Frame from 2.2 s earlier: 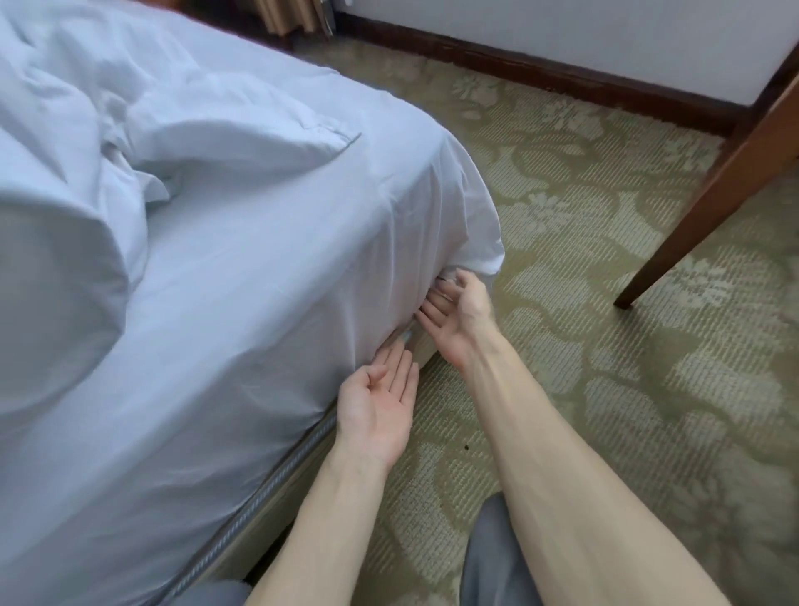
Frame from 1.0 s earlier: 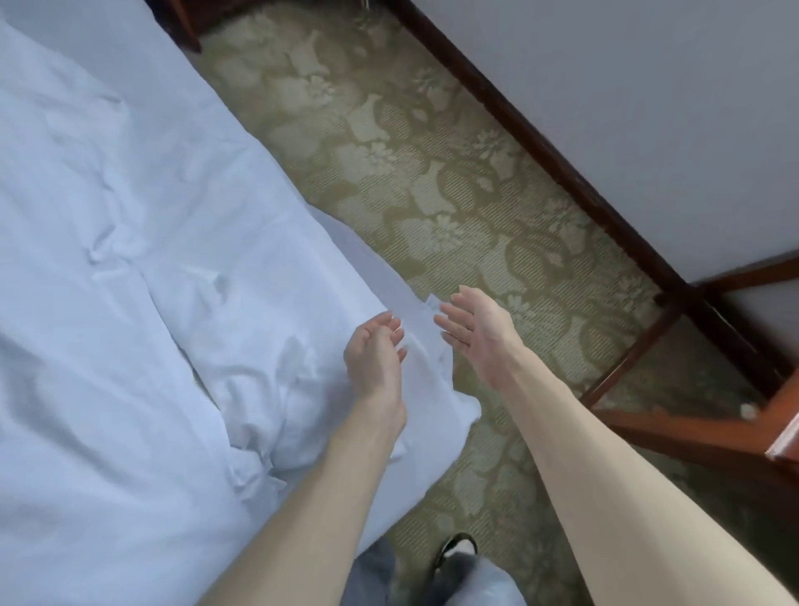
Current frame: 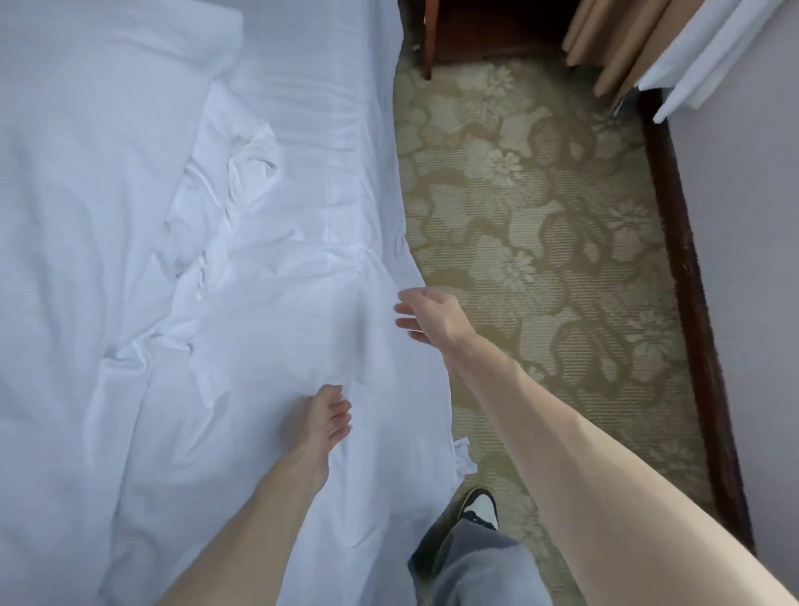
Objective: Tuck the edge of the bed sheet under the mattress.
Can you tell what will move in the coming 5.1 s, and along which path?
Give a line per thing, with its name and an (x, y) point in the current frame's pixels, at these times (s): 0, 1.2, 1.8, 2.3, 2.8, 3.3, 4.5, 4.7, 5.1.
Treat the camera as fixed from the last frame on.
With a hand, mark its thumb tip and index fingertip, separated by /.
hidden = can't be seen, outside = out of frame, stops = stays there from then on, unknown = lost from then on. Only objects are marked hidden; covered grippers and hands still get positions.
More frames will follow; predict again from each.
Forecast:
white bed sheet: (331, 287) (314, 309) (296, 315) (294, 331) (289, 314) (282, 319) (298, 352) (296, 360) (290, 367)
left hand: (343, 392)/(347, 399) (351, 522)/(348, 488) (349, 505)/(334, 546) (322, 550)/(319, 560) (325, 576)/(327, 590) outside outside outside outside
right hand: (402, 295)/(399, 300) (353, 336)/(378, 350) (323, 460)/(364, 453) (310, 533)/(333, 500) (319, 536)/(340, 532) (319, 543)/(346, 534) (354, 581)/outside (360, 580)/outside outside

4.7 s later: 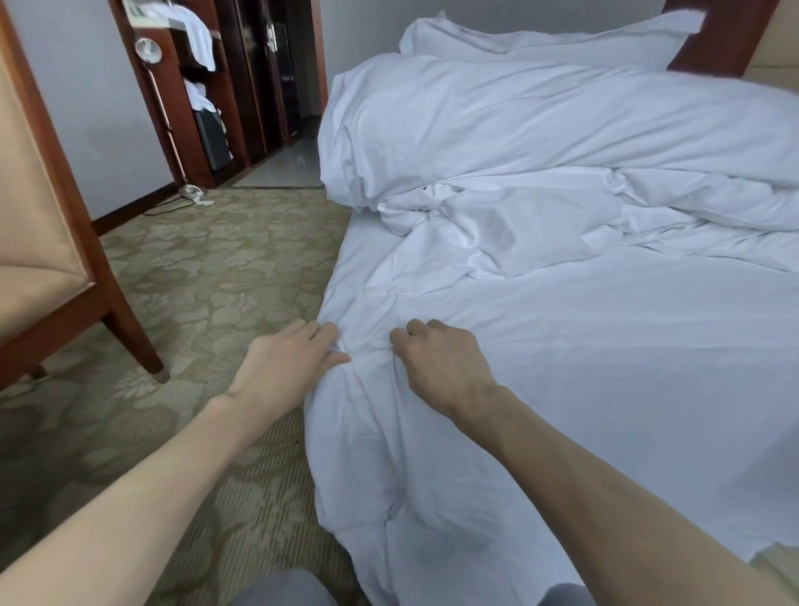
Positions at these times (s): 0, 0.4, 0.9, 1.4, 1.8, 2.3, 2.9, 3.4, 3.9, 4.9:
white bed sheet: (562, 375) (548, 368) (523, 366) (506, 366) (500, 368) (467, 389) (436, 386) (410, 373) (402, 327) (411, 341)
left hand: (346, 352)/(318, 349) (335, 351)/(314, 364) (329, 359)/(311, 379) (328, 372)/(311, 391) (334, 377)/(308, 361) (343, 471)/(345, 493) (318, 366)/(342, 361) (329, 397)/(339, 396) (328, 384)/(330, 385) (331, 390)/(332, 393)
right hand: (435, 375)/(419, 363) (394, 343)/(406, 333) (410, 369)/(395, 361) (405, 377)/(393, 374) (401, 366)/(391, 368) (328, 424)/(316, 396) (310, 344)/(327, 343) (315, 340)/(328, 343) (319, 321)/(314, 340) (330, 356)/(342, 360)

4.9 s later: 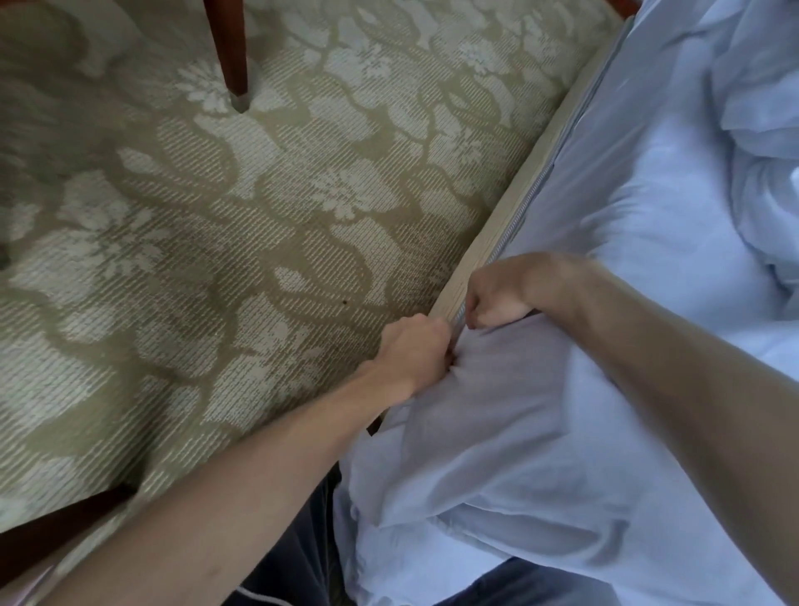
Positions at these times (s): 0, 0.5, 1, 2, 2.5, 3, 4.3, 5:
white bed sheet: (599, 400) (583, 406) (583, 408) (612, 410) (737, 475) (707, 531) (619, 538) (637, 541)
left hand: (441, 344)/(436, 341) (459, 340)/(471, 361) (443, 344)/(443, 363) (490, 298)/(485, 309) (464, 367)/(480, 404) (428, 398)/(452, 423) (446, 465)/(442, 480) (465, 495)/(472, 489)
right hand: (477, 316)/(480, 323) (462, 305)/(469, 311) (477, 266)/(478, 272) (544, 238)/(521, 242) (577, 336)/(545, 328) (573, 343)/(549, 341) (439, 533)/(446, 499) (448, 496)/(457, 484)

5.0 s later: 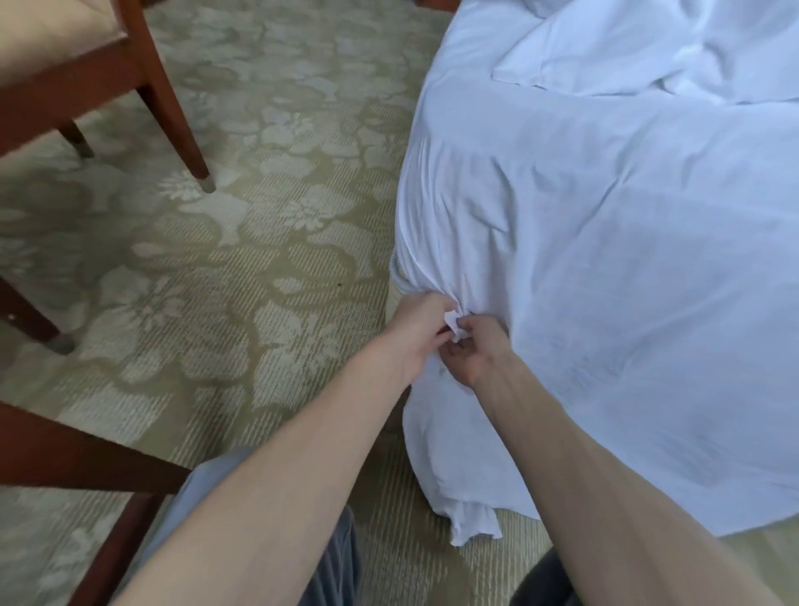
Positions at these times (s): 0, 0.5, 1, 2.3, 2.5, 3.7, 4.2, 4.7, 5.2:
white bed sheet: (599, 262) (610, 257) (621, 262) (646, 273) (659, 269) (641, 252) (646, 257) (668, 252) (664, 244)
left hand: (452, 308)/(459, 306) (431, 291)/(454, 281) (447, 303)/(461, 297) (431, 287)/(457, 298) (443, 296)/(480, 310) (468, 286)/(484, 277) (497, 336)/(511, 335) (515, 324)/(527, 314) (539, 303)/(542, 292)
right hand: (449, 330)/(448, 312) (498, 309)/(480, 299) (520, 301)/(488, 296) (530, 328)/(503, 338) (502, 325)/(473, 327) (557, 318)/(520, 302) (519, 328)/(489, 335) (617, 325)/(571, 315) (629, 320)/(584, 301)

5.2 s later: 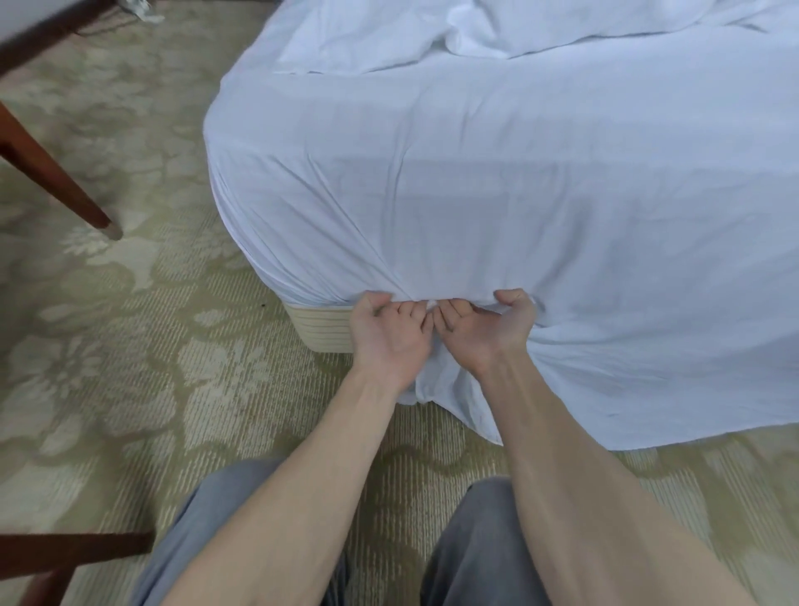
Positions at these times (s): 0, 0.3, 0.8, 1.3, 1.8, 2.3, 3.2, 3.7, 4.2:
white bed sheet: (506, 206) (514, 209) (536, 214) (544, 204) (539, 196) (550, 195) (539, 207) (555, 207) (555, 196)
left hand: (402, 290)/(414, 277) (401, 317)/(412, 309) (452, 327)/(463, 317) (441, 298)/(477, 292) (443, 290)/(477, 282) (471, 349)/(475, 312) (480, 329)/(484, 315) (494, 323)/(497, 310) (534, 317)/(527, 293)
right hand: (490, 288)/(458, 277) (489, 315)/(468, 335) (483, 324)/(478, 319) (559, 300)/(525, 288) (562, 291)/(525, 274) (539, 322)/(527, 319) (553, 326)/(538, 323) (595, 309)/(562, 311) (609, 302)/(585, 293)

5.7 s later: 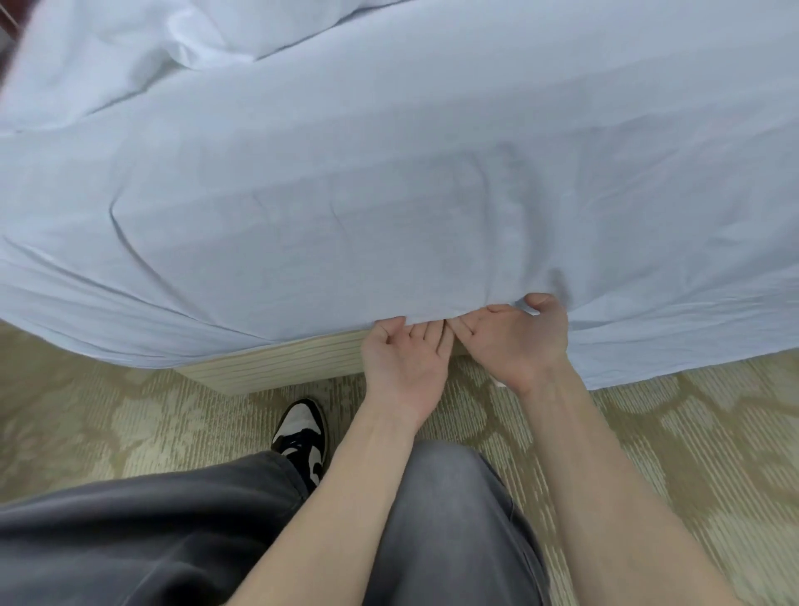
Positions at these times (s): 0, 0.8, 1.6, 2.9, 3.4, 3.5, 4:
white bed sheet: (418, 187) (495, 171) (517, 163) (543, 176) (569, 175) (568, 174) (629, 165)
left hand: (414, 317)/(431, 294) (471, 330)/(473, 298) (499, 336)/(481, 300) (527, 327)/(530, 300) (548, 293)/(548, 268) (546, 307)/(553, 284) (597, 318)/(591, 295)
right hand: (512, 289)/(462, 285) (578, 279)/(523, 294) (573, 280)/(541, 286) (644, 288)/(589, 285) (637, 266)/(590, 253) (628, 280)/(588, 279) (675, 288)/(651, 280)

